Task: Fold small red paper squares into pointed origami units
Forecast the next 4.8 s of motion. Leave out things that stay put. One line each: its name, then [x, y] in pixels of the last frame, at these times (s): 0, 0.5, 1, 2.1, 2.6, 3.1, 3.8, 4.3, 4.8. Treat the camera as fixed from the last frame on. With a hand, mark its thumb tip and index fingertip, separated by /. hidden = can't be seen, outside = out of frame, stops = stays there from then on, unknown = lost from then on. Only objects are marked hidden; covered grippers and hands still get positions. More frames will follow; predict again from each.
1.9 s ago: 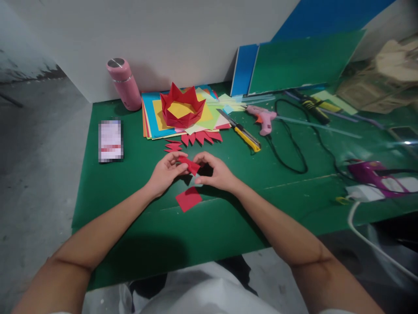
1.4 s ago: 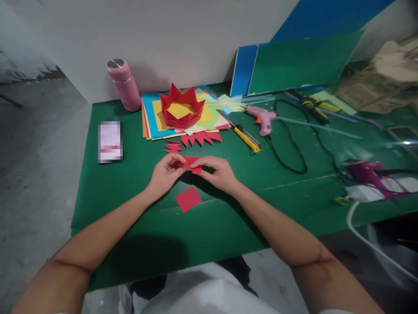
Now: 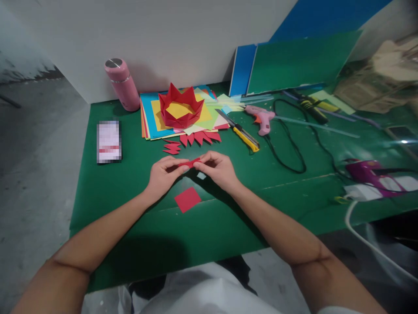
small folded red paper: [189, 163] [191, 164] [191, 166] [189, 169] [189, 170] [188, 171] stops
left hand: [189, 166]/[189, 162] [189, 165]/[189, 161] [188, 166]/[190, 165] [188, 170]/[190, 171] [189, 172]/[189, 174] [189, 173]/[189, 169] [188, 171]/[188, 170] [190, 173]/[190, 175] [191, 175]/[187, 179]
right hand: [193, 164]/[200, 165] [194, 164]/[201, 165] [193, 165]/[194, 160] [193, 166]/[193, 168] [192, 167]/[192, 168] [191, 166]/[193, 169] [191, 168]/[192, 171] [191, 169]/[189, 162] [192, 170]/[191, 160]

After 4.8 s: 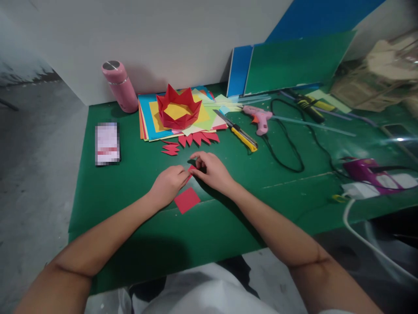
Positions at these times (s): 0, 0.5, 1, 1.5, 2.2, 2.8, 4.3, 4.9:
small folded red paper: [189, 174] [190, 173] [189, 175] [189, 175] [186, 181] [187, 166] stops
left hand: [190, 176]/[186, 180] [187, 175]/[188, 176] [189, 175]/[188, 176] [189, 176]/[189, 177] [171, 170]/[173, 179] [177, 167]/[183, 166] [183, 167]/[182, 170] [188, 171]/[184, 172]
right hand: [191, 171]/[190, 161] [191, 175]/[188, 161] [196, 169]/[190, 159] [192, 168]/[190, 160] [187, 178]/[184, 172] [193, 164]/[195, 167] [193, 166]/[185, 165] [192, 167]/[191, 169]

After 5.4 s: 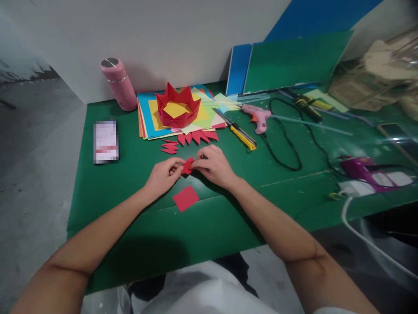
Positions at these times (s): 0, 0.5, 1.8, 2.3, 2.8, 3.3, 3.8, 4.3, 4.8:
left hand: [182, 168]/[185, 164] [182, 169]/[185, 168] [183, 172]/[185, 172] [184, 172]/[185, 172] [183, 172]/[185, 172] [180, 178]/[187, 177] [178, 177]/[183, 177] [181, 178]/[185, 178] [181, 180]/[184, 179]
right hand: [192, 165]/[190, 167] [189, 178]/[189, 174] [188, 172]/[190, 173] [187, 172]/[190, 173] [191, 176]/[188, 177] stops

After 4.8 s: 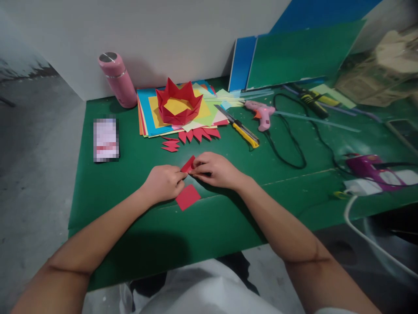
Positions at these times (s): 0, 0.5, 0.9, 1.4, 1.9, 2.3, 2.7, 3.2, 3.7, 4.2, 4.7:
small folded red paper: [188, 166] [190, 167] [192, 165] [195, 166] [195, 166] stops
left hand: [182, 179]/[185, 177] [181, 176]/[182, 177] [183, 173]/[188, 169] [182, 174]/[189, 169] stops
right hand: [192, 174]/[191, 176] [193, 167]/[181, 163] [196, 164]/[185, 153] [195, 160]/[189, 156] [195, 160]/[189, 156] [195, 160]/[188, 157] [195, 161]/[189, 158] [195, 159]/[190, 161] stops

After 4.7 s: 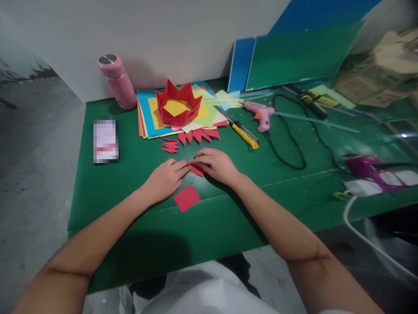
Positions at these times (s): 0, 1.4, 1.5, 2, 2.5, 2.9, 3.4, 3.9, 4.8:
right hand: [195, 162]/[190, 164] [195, 162]/[192, 163] [196, 163]/[191, 164] [204, 159]/[196, 165] [195, 164]/[194, 163] stops

